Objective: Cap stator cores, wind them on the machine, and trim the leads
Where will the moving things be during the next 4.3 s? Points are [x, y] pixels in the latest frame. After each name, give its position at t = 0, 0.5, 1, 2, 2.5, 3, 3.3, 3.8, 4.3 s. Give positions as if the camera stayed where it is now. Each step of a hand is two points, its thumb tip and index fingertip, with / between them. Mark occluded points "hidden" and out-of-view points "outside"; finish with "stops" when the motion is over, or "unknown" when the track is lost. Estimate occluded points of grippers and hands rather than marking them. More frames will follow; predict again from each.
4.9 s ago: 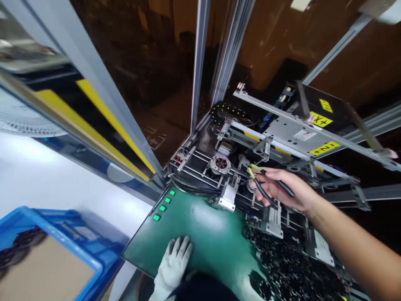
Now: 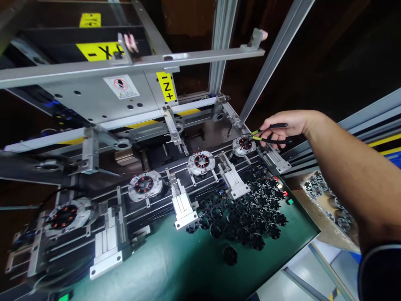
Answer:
wire cutters with black and yellow handles: [263, 135] [266, 141] [188, 289] [185, 280] stops
right hand: [261, 127]/[258, 144] [261, 136]/[263, 150] [197, 291]/[186, 274] [193, 277]/[184, 264] [192, 276]/[184, 262] [184, 283]/[181, 260] outside/[186, 269] [188, 293]/[187, 268] [189, 272]/[188, 268]

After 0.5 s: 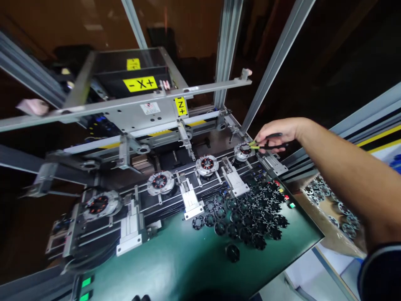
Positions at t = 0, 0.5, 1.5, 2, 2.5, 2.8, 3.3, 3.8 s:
wire cutters with black and yellow handles: [261, 145] [193, 279] [190, 271] stops
right hand: [257, 141]/[259, 153] [201, 285]/[191, 268] [198, 272]/[189, 258] [197, 272]/[190, 257] [190, 278]/[187, 256] [196, 300]/[191, 264] [193, 288]/[192, 264] [193, 268]/[193, 265]

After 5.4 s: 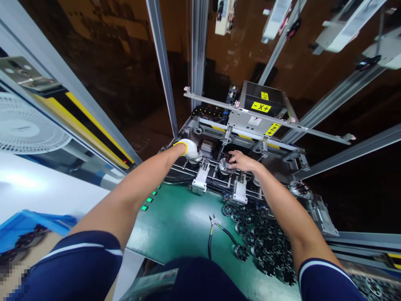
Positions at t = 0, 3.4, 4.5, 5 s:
copper-wound stator: [194, 156] [171, 236] stops
copper-wound stator: [227, 164] [191, 231] stops
copper-wound stator: [300, 188] [209, 216] [194, 217] [194, 217]
black-capped unwound stator core: [241, 252] [225, 258] [242, 253] [203, 170]
left hand: [203, 151]/[200, 149] [210, 231]/[206, 218] [157, 231]/[155, 224] [159, 234]/[157, 227]
right hand: [226, 166]/[226, 162] [219, 266]/[215, 265] [241, 262]/[235, 257] [200, 174]/[201, 177]

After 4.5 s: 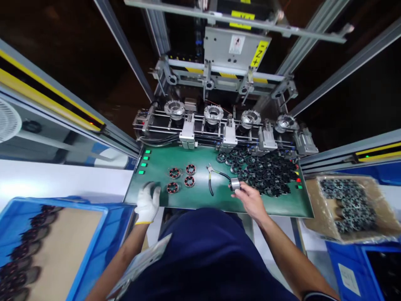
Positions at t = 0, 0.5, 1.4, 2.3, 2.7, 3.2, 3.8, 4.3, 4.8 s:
black-capped unwound stator core: [235, 184] [180, 116] [173, 106] stops
black-capped unwound stator core: [236, 170] hidden hidden [236, 168] [236, 168] [218, 107] [212, 110] stops
right hand: [234, 188]/[230, 187] [179, 120]/[182, 124] [175, 112]/[173, 111] [235, 171]/[232, 167] [235, 173]/[232, 173] [217, 115]/[214, 114] [215, 116]/[211, 115] [220, 125]/[210, 116] [248, 180]/[245, 176]

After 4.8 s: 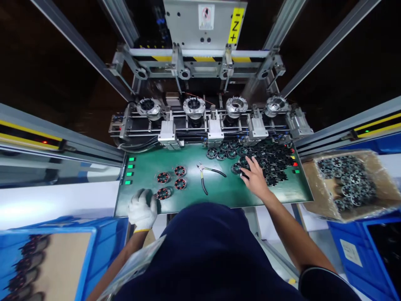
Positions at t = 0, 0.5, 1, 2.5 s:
black-capped unwound stator core: [237, 169] [243, 133] [238, 100] [241, 103]
right hand: [242, 173]/[239, 170] [239, 133]/[233, 136] [239, 108]/[234, 108] [253, 144]/[248, 133]

